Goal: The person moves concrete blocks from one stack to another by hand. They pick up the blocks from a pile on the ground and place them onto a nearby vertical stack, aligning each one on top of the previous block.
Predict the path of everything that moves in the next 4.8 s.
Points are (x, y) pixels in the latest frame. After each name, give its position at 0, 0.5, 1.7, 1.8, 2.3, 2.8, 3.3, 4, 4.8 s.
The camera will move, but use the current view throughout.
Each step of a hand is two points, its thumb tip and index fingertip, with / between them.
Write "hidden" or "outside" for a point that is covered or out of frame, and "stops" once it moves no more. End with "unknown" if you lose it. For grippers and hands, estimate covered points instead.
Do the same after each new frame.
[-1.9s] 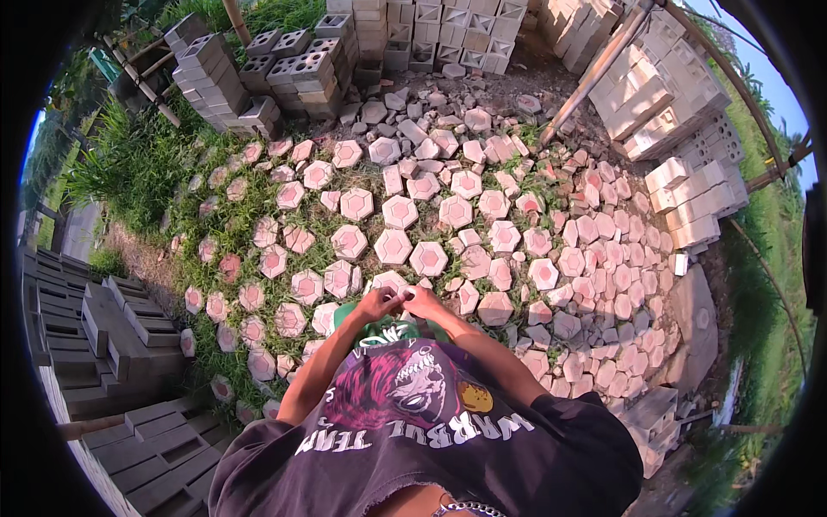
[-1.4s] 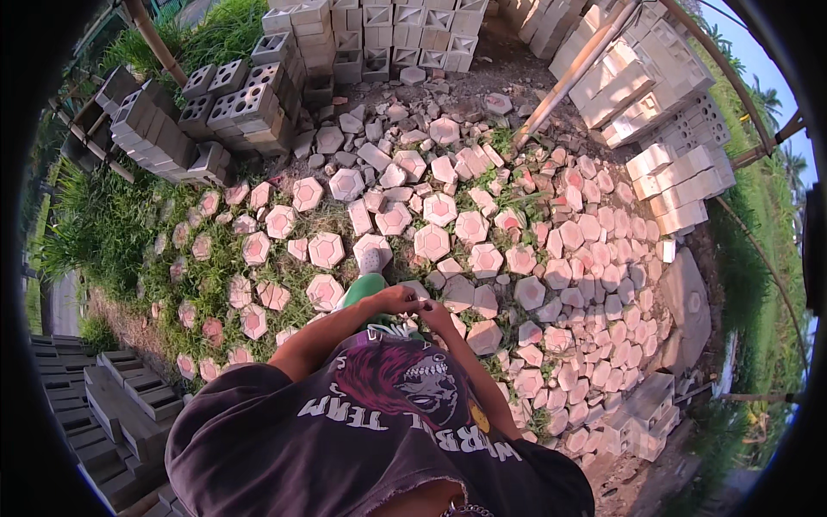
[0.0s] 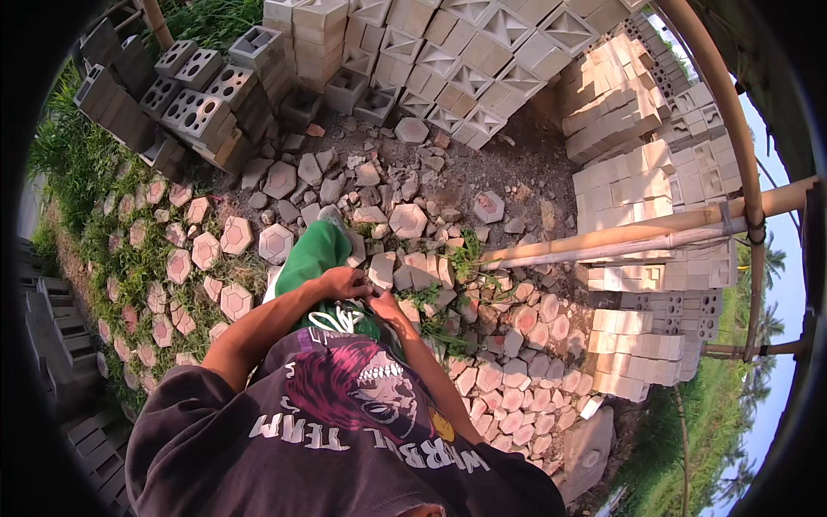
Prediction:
square concrete vent block with angled center: (377, 103) (377, 103) (377, 103) (377, 103) (377, 103) (377, 103) (383, 113) (389, 119) (337, 131)
left hand: (371, 293)/(361, 288) (411, 232)/(402, 229) (373, 93)/(375, 100) (378, 95)/(379, 102) (422, 137)/(420, 144) (391, 132)/(386, 142) (373, 124)/(367, 129) (399, 140)/(396, 150) (364, 150)/(349, 172)
right hand: (365, 295)/(364, 291) (409, 243)/(407, 246) (377, 101)/(389, 109) (382, 102)/(392, 109) (402, 124)/(407, 133) (394, 108)/(400, 114) (386, 112)/(388, 115) (408, 124)/(424, 135) (336, 104)/(347, 124)

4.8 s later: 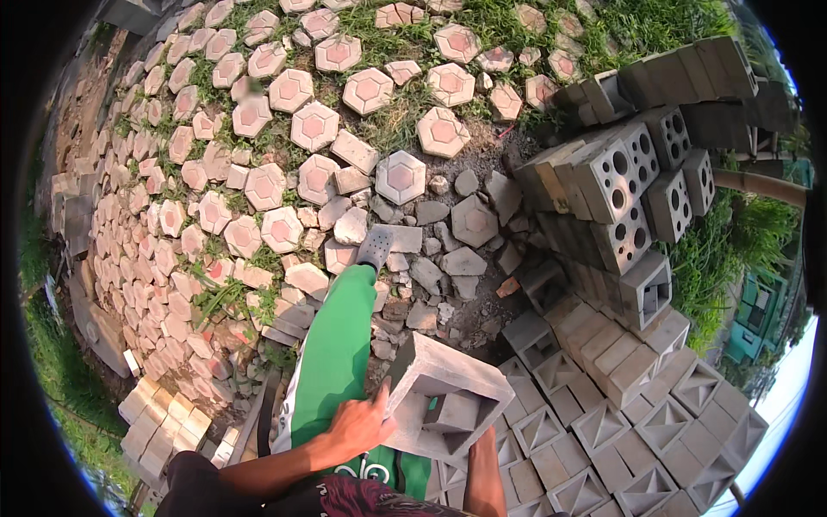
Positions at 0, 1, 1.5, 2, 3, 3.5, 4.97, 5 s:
square concrete vent block with angled center: (443, 401) (502, 127) (590, 47) (567, 0) outside outside hidden hidden
left hand: (390, 421)/(378, 380) outside/(471, 45) outside outside outside outside unknown
right hand: (502, 379)/(471, 369) (580, 98)/(511, 88) (597, 41)/(572, 30) (573, 12)/(547, 5) outside outside unknown

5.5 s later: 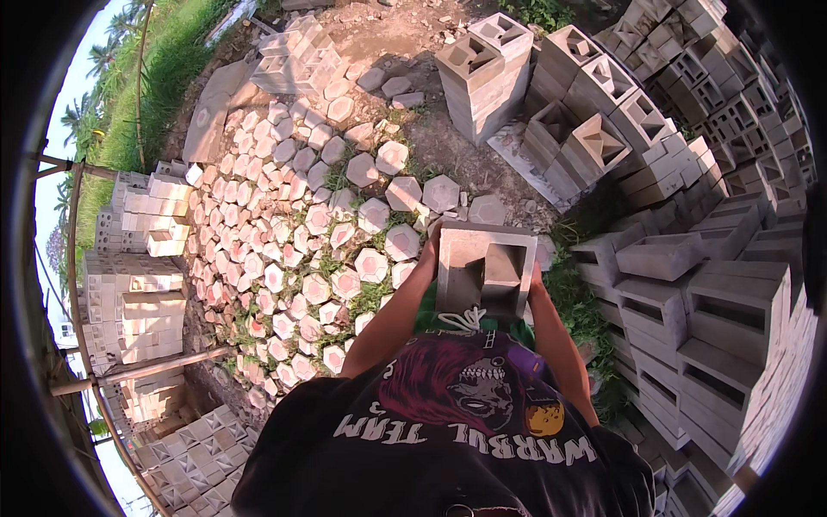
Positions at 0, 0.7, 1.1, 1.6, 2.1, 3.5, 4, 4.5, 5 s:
square concrete vent block with angled center: (486, 273) (517, 225) (535, 224) (544, 211) (544, 201) (548, 197) stops
left hand: (443, 223)/(463, 226) (498, 182)/(497, 192) (520, 194)/(520, 201) (536, 189)/(537, 193) (538, 183)/(537, 180) (534, 188)/(532, 182) (534, 189)/(530, 180) (540, 183)/(537, 178) (523, 185)/(522, 185)
right hand: (531, 248)/(514, 245) (555, 250)/(544, 248) (562, 242)/(552, 238) (570, 224)/(562, 219) (561, 211)/(561, 213) (547, 215)/(563, 213) (547, 215)/(563, 212) (558, 211)/(562, 213) (548, 212)/(548, 216)

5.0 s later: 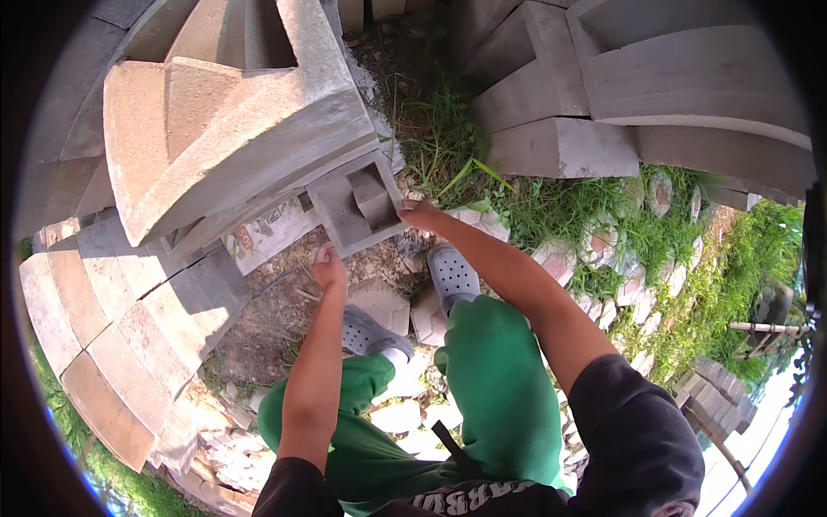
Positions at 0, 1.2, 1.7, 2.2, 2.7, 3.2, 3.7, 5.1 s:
left hand: (313, 254)/(312, 250) (472, 431)/(438, 433) (724, 404)/(712, 401) (711, 383)/(705, 372) (695, 387)/(696, 371) (684, 408)/(680, 401) (658, 437)/(661, 428) (619, 512)/(618, 509)
right hand: (378, 215)/(382, 207) (603, 482)/(581, 485) (652, 455)/(640, 457) (651, 453)/(641, 455) (645, 466)/(634, 468) (639, 479)/(636, 476) (617, 494)/(612, 494) outside/(594, 514)

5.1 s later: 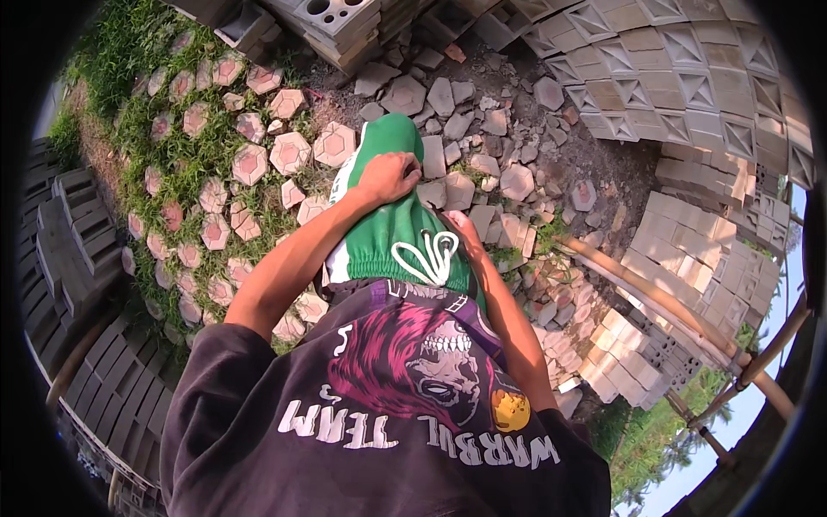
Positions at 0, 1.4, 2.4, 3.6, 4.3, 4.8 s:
square concrete vent block with triangular recesses: (499, 27) (499, 27) (503, 34) (462, 95) (332, 213) (225, 251)
left hand: (415, 173)/(410, 170) (477, 64)/(474, 69) (497, 52)/(494, 58) (416, 103)/(433, 106) (339, 291)/(332, 262) (236, 338)/(222, 296)
right hand: (439, 218)/(436, 218) (494, 93)/(494, 99) (511, 39)/(509, 44) (488, 85)/(479, 77) (266, 225)/(287, 234) (170, 246)/(200, 256)

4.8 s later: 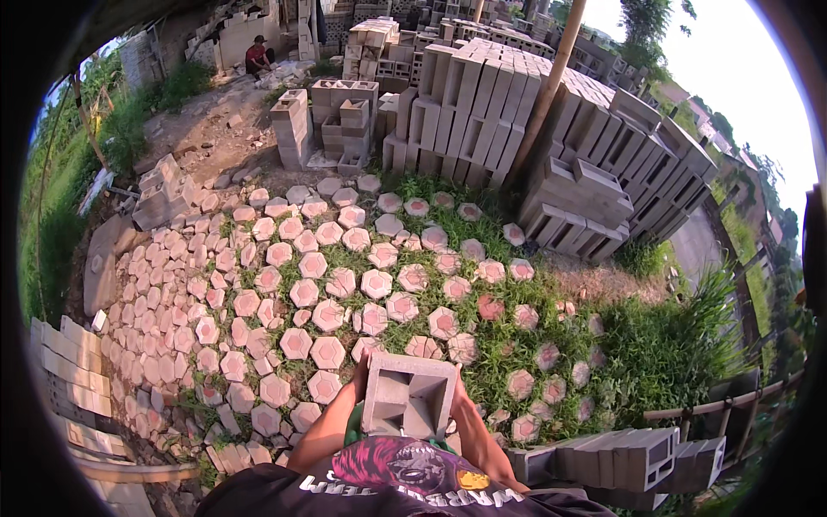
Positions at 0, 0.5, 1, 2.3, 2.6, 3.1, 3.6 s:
square concrete vent block with triangular recesses: (408, 397) (430, 324) (404, 234) (369, 168) (372, 140) (370, 126) (359, 123)
left hand: (365, 346)/(394, 359) (397, 277)/(418, 294) (365, 222)/(384, 236) (345, 159)/(354, 171) (346, 144)/(357, 152) (341, 134)/(350, 141) (339, 112)/(342, 119)
right hand: (458, 364)/(429, 368) (457, 309)/(443, 307) unknown

